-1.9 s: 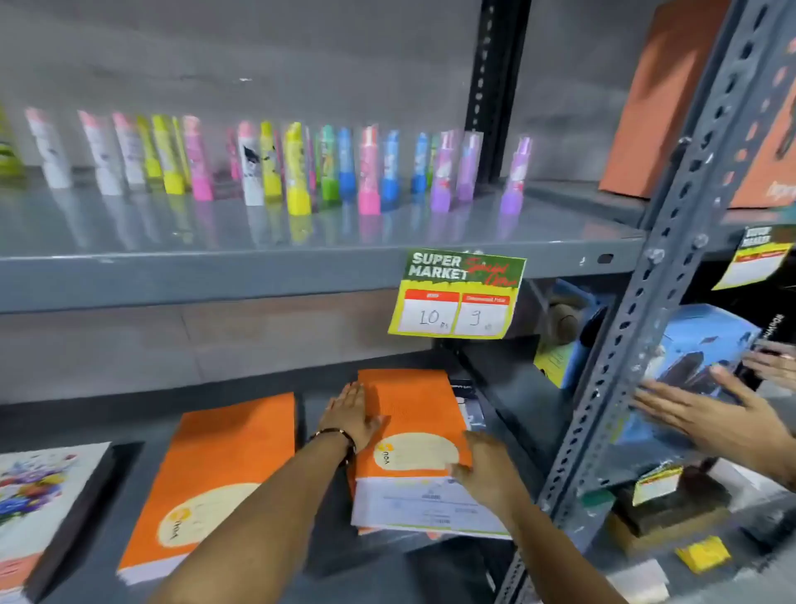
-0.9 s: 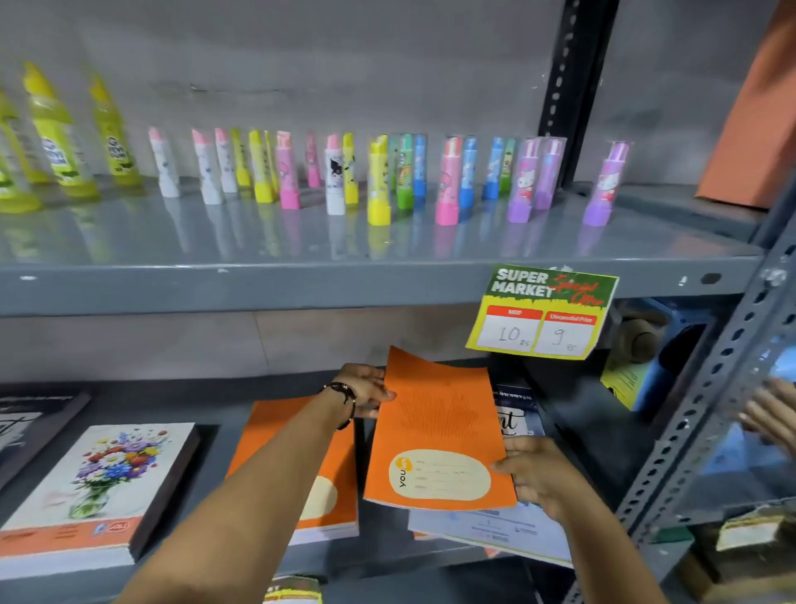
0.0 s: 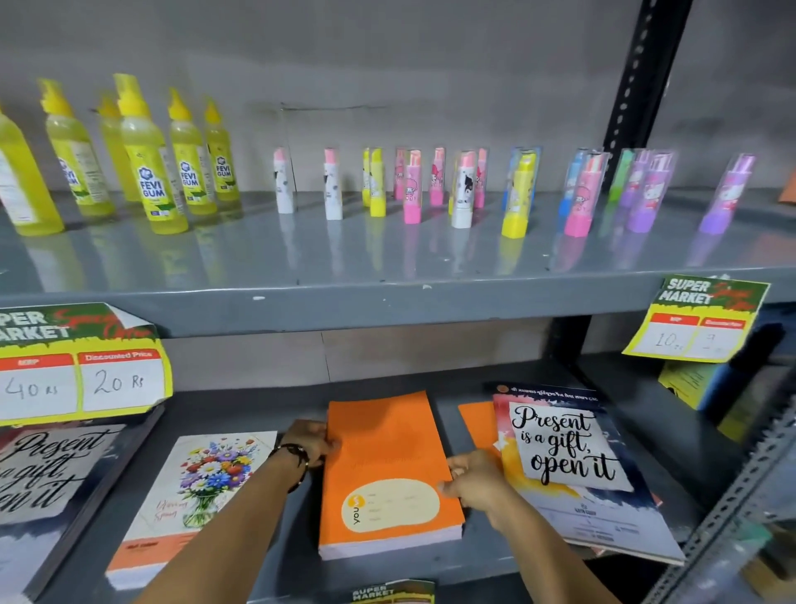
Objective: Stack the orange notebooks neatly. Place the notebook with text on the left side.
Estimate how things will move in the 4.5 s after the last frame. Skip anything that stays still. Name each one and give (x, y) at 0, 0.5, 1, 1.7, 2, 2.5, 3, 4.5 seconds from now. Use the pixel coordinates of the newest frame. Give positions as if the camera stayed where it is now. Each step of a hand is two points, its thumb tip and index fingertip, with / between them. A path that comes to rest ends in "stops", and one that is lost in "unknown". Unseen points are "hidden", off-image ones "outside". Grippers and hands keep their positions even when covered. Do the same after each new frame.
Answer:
orange notebook: (388, 467) (417, 456) stops
notebook with 'Present is a gift' text: (576, 467) (576, 467) (574, 466) (566, 451) (551, 451) (332, 455) outside outside
left hand: (337, 450)/(339, 440) (406, 397)/(400, 377) (520, 420)/(505, 404) (479, 408)/(488, 397) (459, 411)/(466, 396) (260, 427)/(262, 414) outside (333, 377)/(340, 363)
right hand: (439, 489)/(436, 469) (519, 455)/(517, 434) (602, 481)/(610, 461) (637, 487)/(617, 444) (617, 484)/(604, 439) (405, 469)/(396, 422) (96, 519)/(90, 496) (470, 427)/(456, 406)

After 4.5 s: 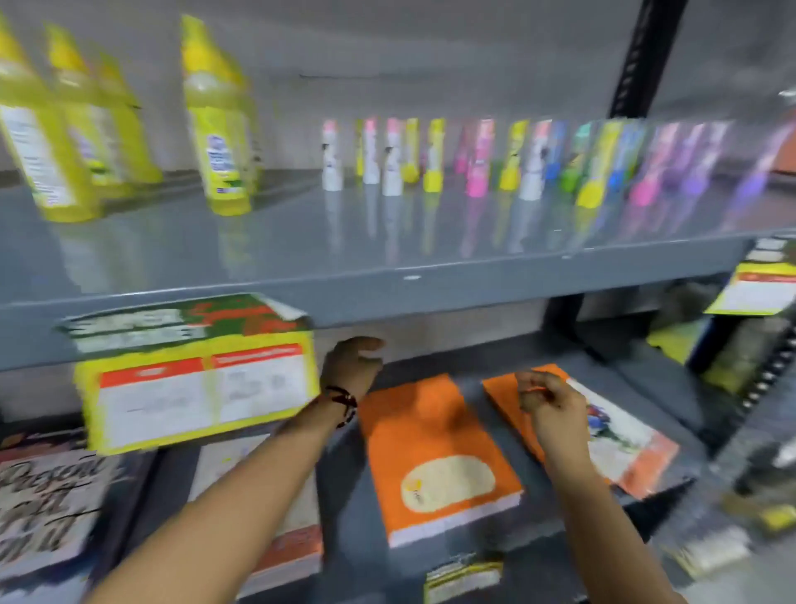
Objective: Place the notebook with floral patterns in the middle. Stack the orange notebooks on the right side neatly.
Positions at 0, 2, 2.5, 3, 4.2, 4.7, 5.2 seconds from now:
floral notebook: (612, 430) (324, 447) (259, 498) (238, 500) stops
orange notebook: (516, 399) (516, 399) (516, 399) (516, 399) (572, 412) (534, 400) (437, 440)
right hand: (529, 397)/(517, 379) (370, 457)/(379, 444) (310, 503)/(323, 492) (449, 395)/(447, 378) (625, 421)/(614, 411) (589, 407)/(573, 396) (494, 444)/(481, 437)

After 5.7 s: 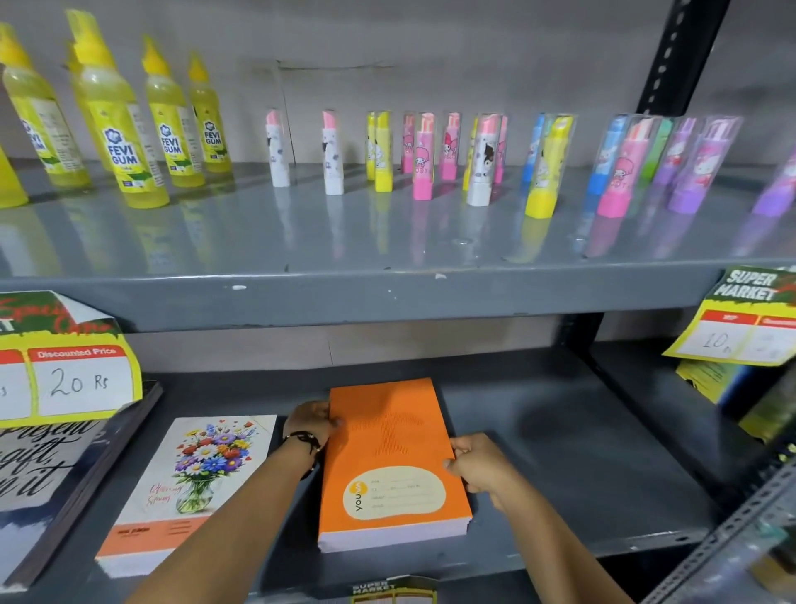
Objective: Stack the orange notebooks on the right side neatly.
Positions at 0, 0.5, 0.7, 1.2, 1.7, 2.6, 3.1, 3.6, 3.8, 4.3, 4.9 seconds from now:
left hand: (342, 421)/(337, 414) (352, 425)/(346, 426) (348, 427)/(342, 423) (321, 505)/(338, 502) (333, 548)/(340, 535) (337, 571)/(337, 524) (334, 575)/(336, 523) outside/(334, 532) (336, 530)/(298, 459) outside/(308, 496) (337, 576)/(326, 479)
right hand: (445, 462)/(431, 457) (433, 431)/(416, 434) (436, 432)/(419, 436) (456, 491)/(448, 483) (465, 563)/(455, 510) (456, 543)/(452, 497) (454, 524)/(451, 481) (457, 523)/(453, 484) (460, 535)/(464, 470) (457, 529)/(452, 472) (457, 527)/(455, 468)

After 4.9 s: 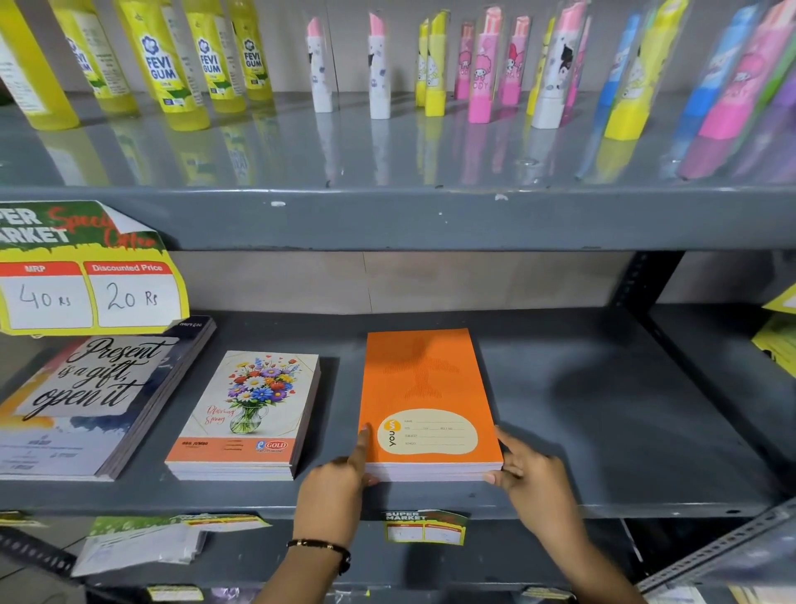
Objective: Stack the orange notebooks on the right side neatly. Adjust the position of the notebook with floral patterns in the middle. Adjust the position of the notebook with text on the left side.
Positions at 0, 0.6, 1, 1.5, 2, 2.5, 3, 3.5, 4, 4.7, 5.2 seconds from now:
notebook with 'Present is a gift' text: (93, 395) (93, 395) (93, 395) (93, 395) (93, 395) (93, 395) (93, 395) (93, 395) (100, 394) (124, 389) (123, 390)
floral notebook: (246, 405) (246, 405) (246, 405) (249, 407) (249, 408) (247, 408) (249, 406) (235, 407) (226, 413) stops
left hand: (371, 502)/(364, 417) (356, 460)/(380, 414) (243, 439)/(250, 410) (187, 475)/(196, 440) (178, 526)/(194, 472) (174, 524)/(190, 476) (186, 454)/(204, 426) (181, 465)/(197, 433) outside outside outside
right hand: (490, 473)/(491, 418) (494, 479)/(486, 450) (340, 456)/(368, 410) (273, 482)/(287, 436) (287, 466)/(291, 429) (271, 465)/(286, 435) (283, 459)/(289, 433) (276, 455)/(287, 427) (62, 488)/(82, 445) (91, 475)/(96, 453) (99, 474)/(97, 455)

